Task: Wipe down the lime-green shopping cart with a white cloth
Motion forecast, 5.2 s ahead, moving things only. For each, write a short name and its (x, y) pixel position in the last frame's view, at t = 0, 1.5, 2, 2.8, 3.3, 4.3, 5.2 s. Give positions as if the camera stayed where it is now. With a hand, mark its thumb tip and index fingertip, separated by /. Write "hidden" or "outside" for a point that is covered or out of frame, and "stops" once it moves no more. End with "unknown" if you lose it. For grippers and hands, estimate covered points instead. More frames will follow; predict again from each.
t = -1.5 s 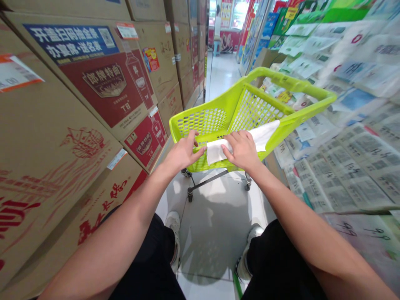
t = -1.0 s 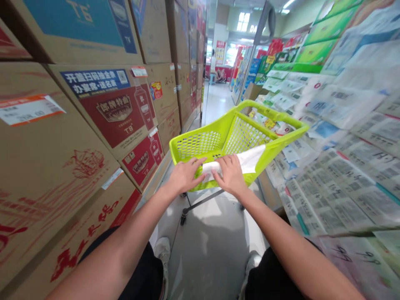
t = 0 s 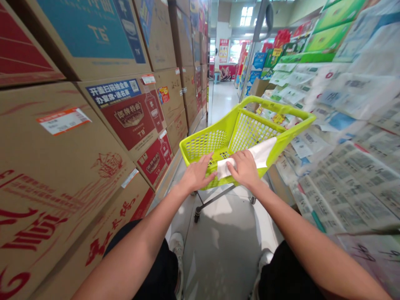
white cloth: (247, 159) (241, 164) (261, 156) (277, 156) (256, 158) (233, 166) (246, 163)
left hand: (217, 173)/(214, 154) (217, 171)/(213, 154) (207, 173)/(200, 168) (200, 164)/(196, 160) (212, 164)/(209, 153) (207, 161)/(205, 161) (202, 175)/(198, 166)
right hand: (228, 163)/(230, 161) (221, 164)/(223, 163) (240, 156)/(243, 158) (252, 155)/(254, 153) (230, 168)/(230, 155) (246, 143)/(240, 136) (230, 159)/(237, 163)

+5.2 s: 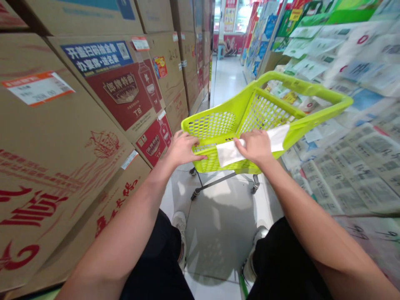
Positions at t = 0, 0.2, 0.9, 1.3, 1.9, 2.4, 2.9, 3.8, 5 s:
white cloth: (252, 145) (278, 139) (247, 151) (250, 147) (247, 148) (267, 138) (270, 138) (254, 148) (301, 138)
left hand: (204, 157)/(200, 148) (207, 165)/(198, 158) (212, 165)/(204, 160) (211, 166)/(202, 161) (215, 162)/(208, 159) (214, 164)/(205, 159) (212, 165)/(204, 160) (216, 165)/(207, 161) (207, 166)/(196, 161)
right hand: (235, 141)/(242, 145) (253, 136)/(255, 138) (236, 152)/(234, 146) (237, 150)/(232, 147) (233, 150)/(234, 147) (247, 142)/(250, 140) (249, 141)/(253, 139) (232, 150)/(236, 148) (264, 141)/(276, 139)

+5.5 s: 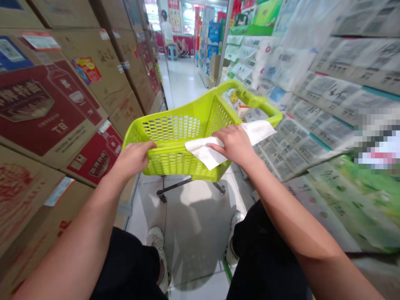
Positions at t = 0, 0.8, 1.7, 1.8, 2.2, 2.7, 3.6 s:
lime-green shopping cart: (200, 135) (207, 147) (196, 165) (196, 165) (198, 149) (188, 147) (169, 145)
white cloth: (230, 143) (247, 164) (248, 135) (255, 136) (254, 139) (242, 145) (230, 151)
left hand: (144, 158)/(153, 150) (198, 157)/(197, 149) (207, 137)/(189, 107) (216, 142)/(206, 118) (187, 155)/(179, 171) (171, 155)/(163, 169) (151, 160)/(139, 169)
right hand: (208, 144)/(214, 139) (273, 154)/(263, 151) (279, 96)/(285, 88) (280, 100)/(297, 81) (251, 128)/(245, 131) (236, 134)/(224, 126) (214, 141)/(205, 122)

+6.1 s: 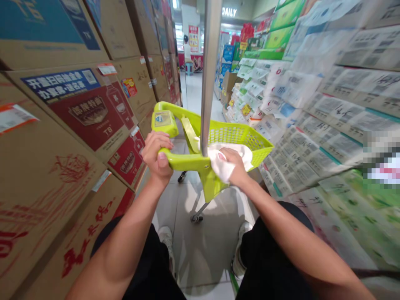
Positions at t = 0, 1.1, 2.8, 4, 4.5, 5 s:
lime-green shopping cart: (209, 150) (205, 153) (210, 139) (200, 138) stops
white cloth: (229, 160) hidden (220, 153) (229, 151) (229, 153) (206, 149)
left hand: (161, 152)/(171, 153) (138, 148)/(157, 148) (183, 143)/(176, 130) (193, 139)/(190, 131) (186, 137)/(183, 140) (185, 136)/(185, 140)

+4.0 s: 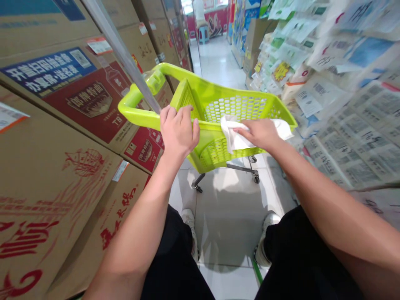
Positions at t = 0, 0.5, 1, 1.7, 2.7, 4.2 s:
lime-green shopping cart: (209, 118) (208, 119) (207, 119) (202, 121) (203, 123) (212, 116)
white cloth: (253, 134) (253, 136) (220, 133) (246, 139) (258, 144) (223, 161)
left hand: (200, 121)/(196, 110) (190, 120)/(189, 123) (189, 118)/(190, 124) (177, 118)/(179, 122) (177, 118)/(178, 123) (202, 126)/(192, 110)
right hand: (232, 129)/(241, 129) (239, 132)/(246, 132) (206, 129)/(213, 127) (230, 135)/(237, 133) (243, 139)/(248, 139) (235, 161)/(242, 158)

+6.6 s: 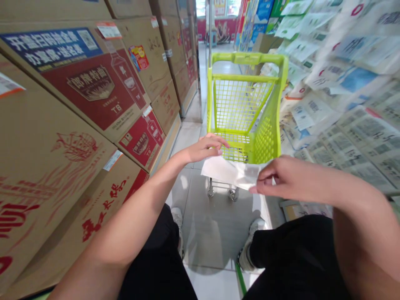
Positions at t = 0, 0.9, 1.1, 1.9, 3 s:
lime-green shopping cart: (242, 117) (238, 120) (235, 118) (233, 116) (236, 117)
left hand: (222, 152)/(217, 158) (214, 148)/(215, 134) (203, 145)/(210, 133) (201, 143)/(207, 125) (201, 138)/(203, 125)
right hand: (251, 183)/(269, 186) (204, 164)/(211, 161) (205, 163)/(213, 162) (208, 161)/(215, 162) (211, 162)/(215, 163)

